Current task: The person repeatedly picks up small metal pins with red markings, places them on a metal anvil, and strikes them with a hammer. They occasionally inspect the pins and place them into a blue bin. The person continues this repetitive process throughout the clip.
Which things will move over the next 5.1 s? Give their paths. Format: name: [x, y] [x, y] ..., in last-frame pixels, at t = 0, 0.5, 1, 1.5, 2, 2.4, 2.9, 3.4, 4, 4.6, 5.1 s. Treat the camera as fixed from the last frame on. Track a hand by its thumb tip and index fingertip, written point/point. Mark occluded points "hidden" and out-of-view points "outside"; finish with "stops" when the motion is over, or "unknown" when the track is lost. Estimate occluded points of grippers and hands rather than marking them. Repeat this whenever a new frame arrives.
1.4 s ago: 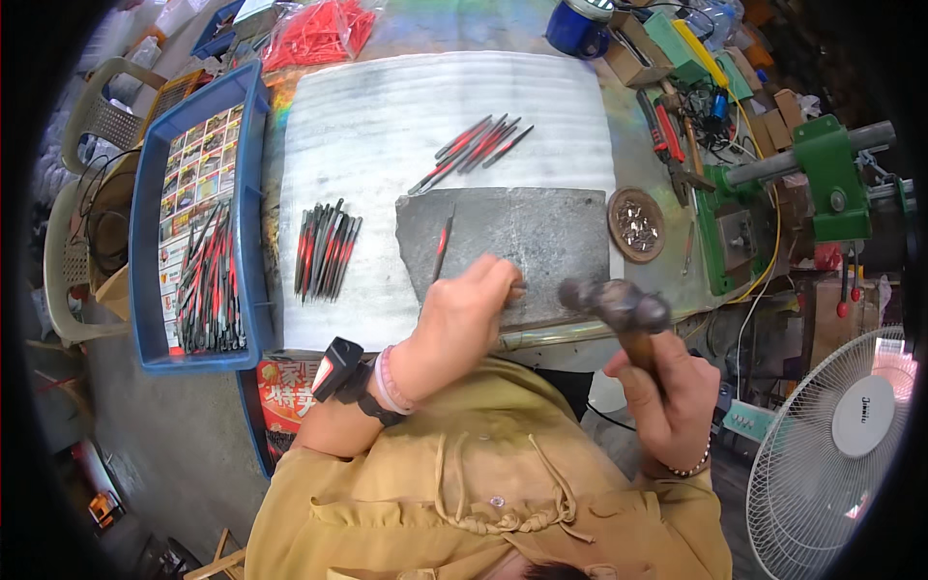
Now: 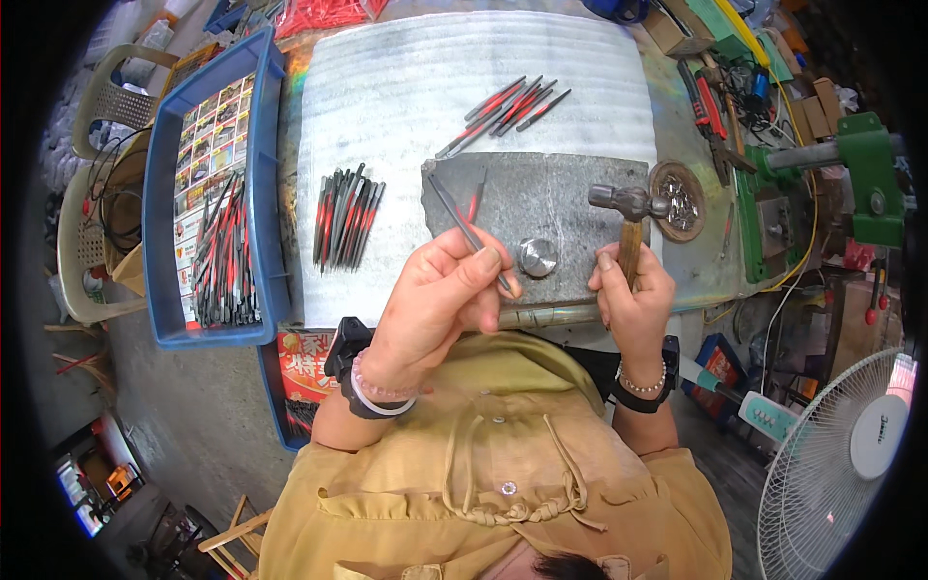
ball-peen hammer with wooden handle: [631, 229] [613, 230] [599, 229] [588, 230] [692, 195] [666, 169] [674, 169] [721, 196] [630, 265] [602, 296] [612, 239]
black pin with red band: [467, 229] [434, 190] [468, 209] stops
black pin with red band: hidden hidden hidden [464, 132] [463, 110] [453, 64] [477, 309] [479, 300] [485, 288] [497, 294] [460, 262]
left hand: [486, 245]/[500, 260] [453, 240]/[436, 220] [462, 203]/[449, 194] [471, 120]/[454, 122] [462, 113]/[450, 114] [413, 89]/[408, 89] [467, 313]/[479, 306] [487, 302]/[499, 290] [504, 308]/[513, 305] [496, 298]/[516, 293] [467, 259]/[483, 264]
right hand: [601, 258]/[598, 258] [589, 260]/[588, 256] [584, 261]/[584, 258] [578, 263]/[583, 253] [675, 219]/[677, 212] [664, 198]/[672, 198] [669, 196]/[674, 200] [695, 214]/[697, 209] [588, 322]/[586, 320] [548, 326]/[558, 313] [594, 278]/[591, 251]

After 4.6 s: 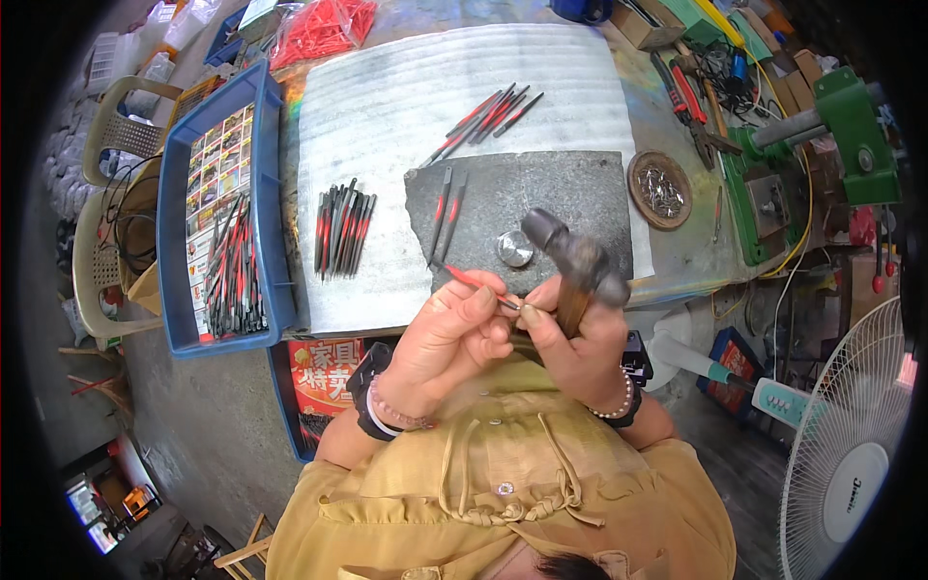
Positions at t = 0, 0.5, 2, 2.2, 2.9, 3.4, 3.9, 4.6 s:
ball-peen hammer with wooden handle: [576, 278] [588, 227] [586, 229] [550, 263] [668, 308] [591, 294] [585, 261] [570, 245]
black pin with red band: [476, 284] [439, 256] [527, 269] hidden hidden hidden [441, 232] [453, 250]
left hand: [474, 288]/[494, 283] [444, 253]/[462, 258] [498, 272]/[525, 255] [507, 284]/[518, 265] [509, 271]/[528, 259] [504, 275]/[530, 257] [465, 247]/[487, 247] [480, 265]/[496, 271]
right hand: [525, 311]/[534, 298] [573, 266]/[569, 241] [560, 272]/[562, 246] [546, 305]/[559, 270] [632, 357]/[636, 295] [631, 368]/[625, 302] [559, 317]/[557, 295] [543, 302]/[550, 308]

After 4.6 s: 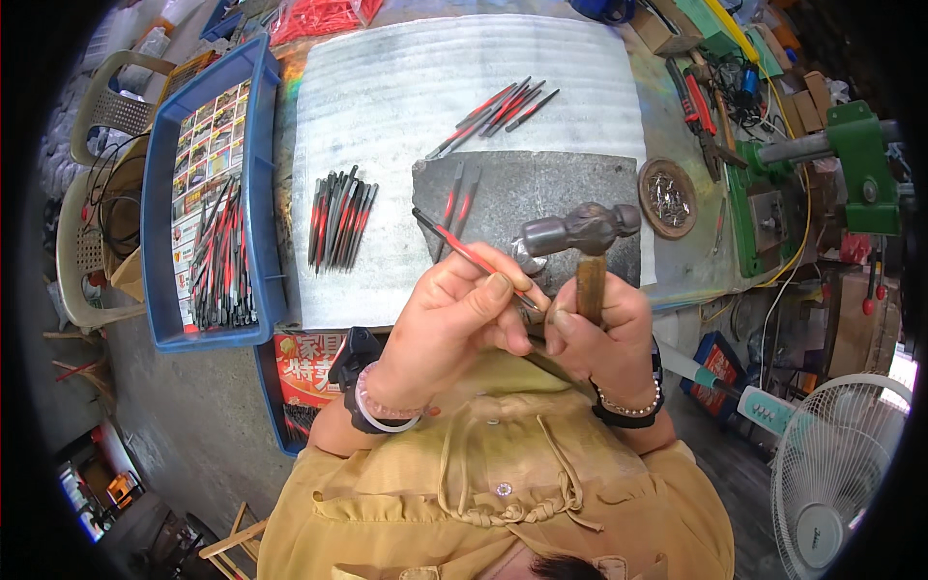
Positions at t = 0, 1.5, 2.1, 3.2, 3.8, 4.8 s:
ball-peen hammer with wooden handle: [589, 255] [609, 214] [624, 216] [672, 172] [713, 200] [604, 253]
black pin with red band: [473, 257] [463, 205] stops
black pin with red band: hidden [470, 119] [465, 113] [496, 295] [459, 271] [500, 276]
left hand: [498, 272]/[513, 279] [464, 120]/[449, 112] [442, 134]/[427, 136] [499, 294]/[509, 284] [506, 294]/[514, 290] [509, 282]/[532, 280]
right hand: [558, 312]/[564, 318] [593, 244]/[591, 239] [607, 243]/[605, 236] [668, 197]/[672, 200] [688, 218]/[690, 211] [557, 295]/[565, 292]

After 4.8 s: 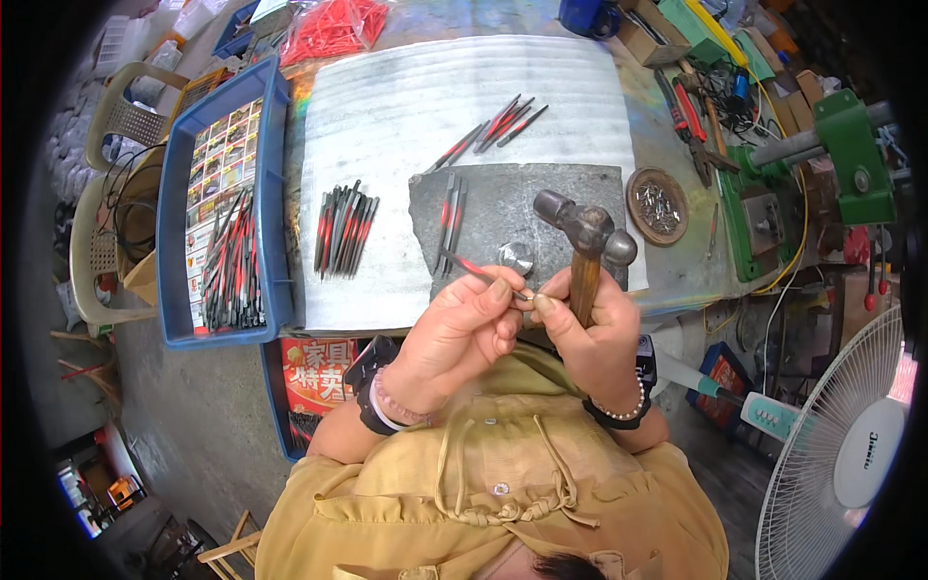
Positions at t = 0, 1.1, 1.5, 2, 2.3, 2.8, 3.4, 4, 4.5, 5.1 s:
ball-peen hammer with wooden handle: [584, 254] [581, 228] [579, 228] [579, 228] [578, 229] [578, 229] [588, 235] [580, 261] [604, 302] [626, 296]
black pin with red band: [486, 277] [465, 242] [474, 253] [477, 253] [476, 250] [480, 256] [521, 290] [539, 285] [541, 277] [471, 235]
left hand: [493, 282]/[517, 281] [500, 260]/[505, 260] [502, 266]/[506, 268] [504, 264]/[506, 266] [504, 263]/[506, 264] [504, 263]/[508, 265] [498, 281]/[525, 266] [513, 285]/[532, 268] [515, 278]/[526, 269] [497, 252]/[514, 262]
right hand: [540, 294]/[548, 292] [572, 258]/[572, 238] [567, 260]/[569, 241] [568, 262]/[570, 241] [567, 261]/[569, 241] [567, 261]/[570, 242] [565, 268]/[572, 248] [565, 312]/[576, 271] [638, 381]/[641, 320] [592, 344]/[595, 314]

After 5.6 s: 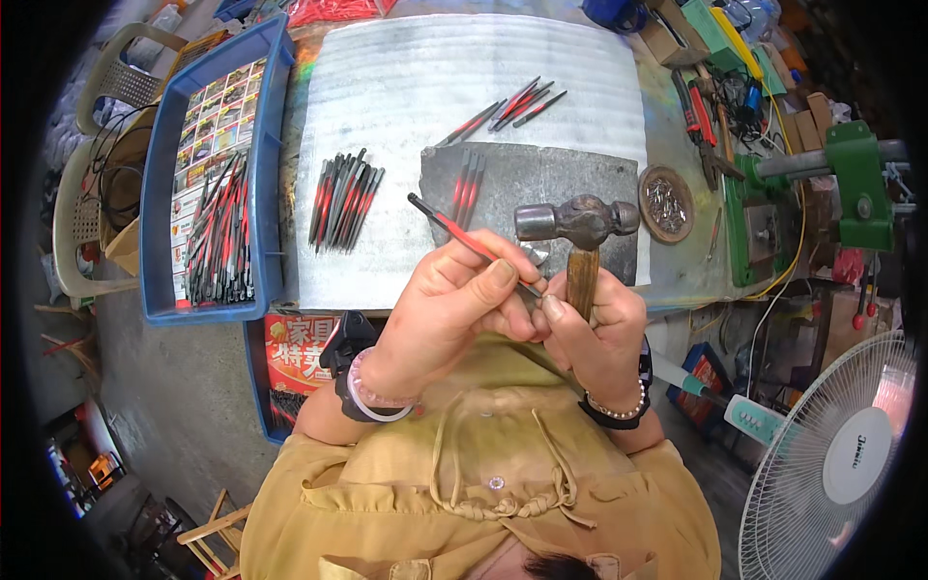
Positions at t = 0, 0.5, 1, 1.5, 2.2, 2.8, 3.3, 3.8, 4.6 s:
ball-peen hammer with wooden handle: [581, 246] [634, 229] [612, 215] [610, 217] [607, 217] [599, 220] stops
black pin with red band: [460, 188] [460, 188] [460, 188] [460, 188] [460, 188] [460, 188] [447, 184] [406, 172] hidden
black pin with red band: [474, 191] [474, 191] [474, 191] [474, 191] [474, 191] [474, 191] [469, 182] [412, 175] hidden
black pin with red band: [467, 190] [467, 190] [467, 190] [467, 190] [467, 190] [467, 190] [459, 183] [409, 173] hidden
black pin with red band: [473, 244] [494, 251] [505, 246] [504, 246] [443, 251] [462, 208] [434, 220] [408, 233] hidden
left hand: [500, 257]/[522, 270] [507, 252]/[526, 279] [518, 254]/[529, 282] [514, 260]/[517, 285] [467, 255]/[445, 239] [469, 218]/[447, 183] [451, 200]/[418, 163] [415, 187]/[401, 170] [338, 196]/[327, 189]
right hand: [548, 302]/[543, 298] [599, 259]/[596, 259] [587, 242]/[583, 240] [585, 244]/[580, 240] [582, 244]/[577, 243] [575, 249]/[574, 244] stops

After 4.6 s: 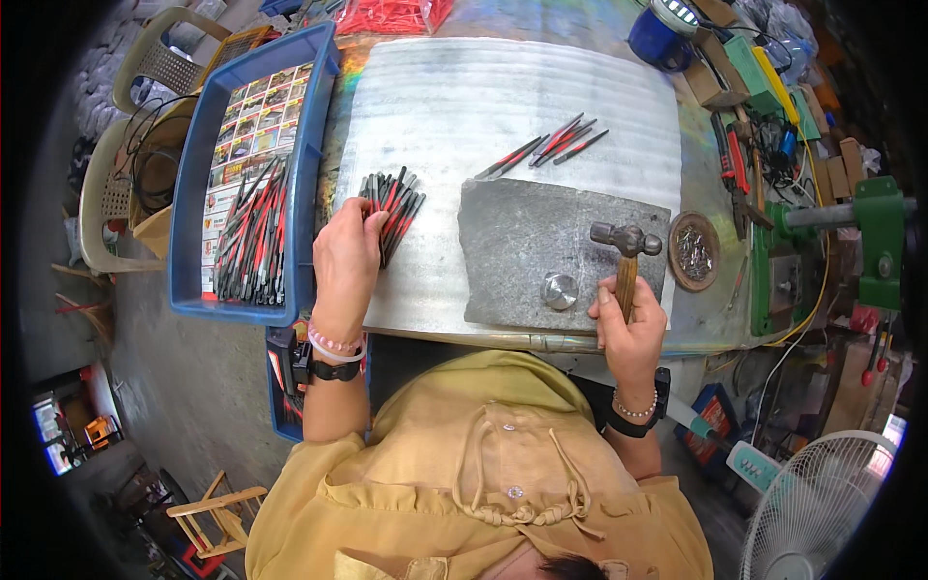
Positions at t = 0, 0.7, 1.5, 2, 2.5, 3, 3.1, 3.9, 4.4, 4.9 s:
ball-peen hammer with wooden handle: [626, 264] [626, 266] [618, 265] [603, 268] [639, 277] [706, 233] [706, 229] [731, 248] [730, 240] [718, 227]
black pin with red band: [516, 157] [516, 157] [517, 157] [501, 148] [510, 108] [495, 310] [490, 309] [482, 297] stops
left hand: [375, 215]/[366, 206] [382, 179]/[368, 165] [496, 155]/[484, 154] [489, 165]/[475, 156] [494, 131]/[482, 126] [483, 313]/[476, 303] [485, 314]/[481, 306] [500, 306]/[503, 298] stops
right hand: [602, 292]/[601, 284] [602, 293]/[601, 285] [597, 292]/[598, 286] [589, 298]/[593, 284] [621, 299]/[620, 291] [696, 256]/[704, 257] [696, 254]/[702, 256] [716, 244]/[710, 250] [714, 251]/[722, 255] [707, 243]/[712, 242]

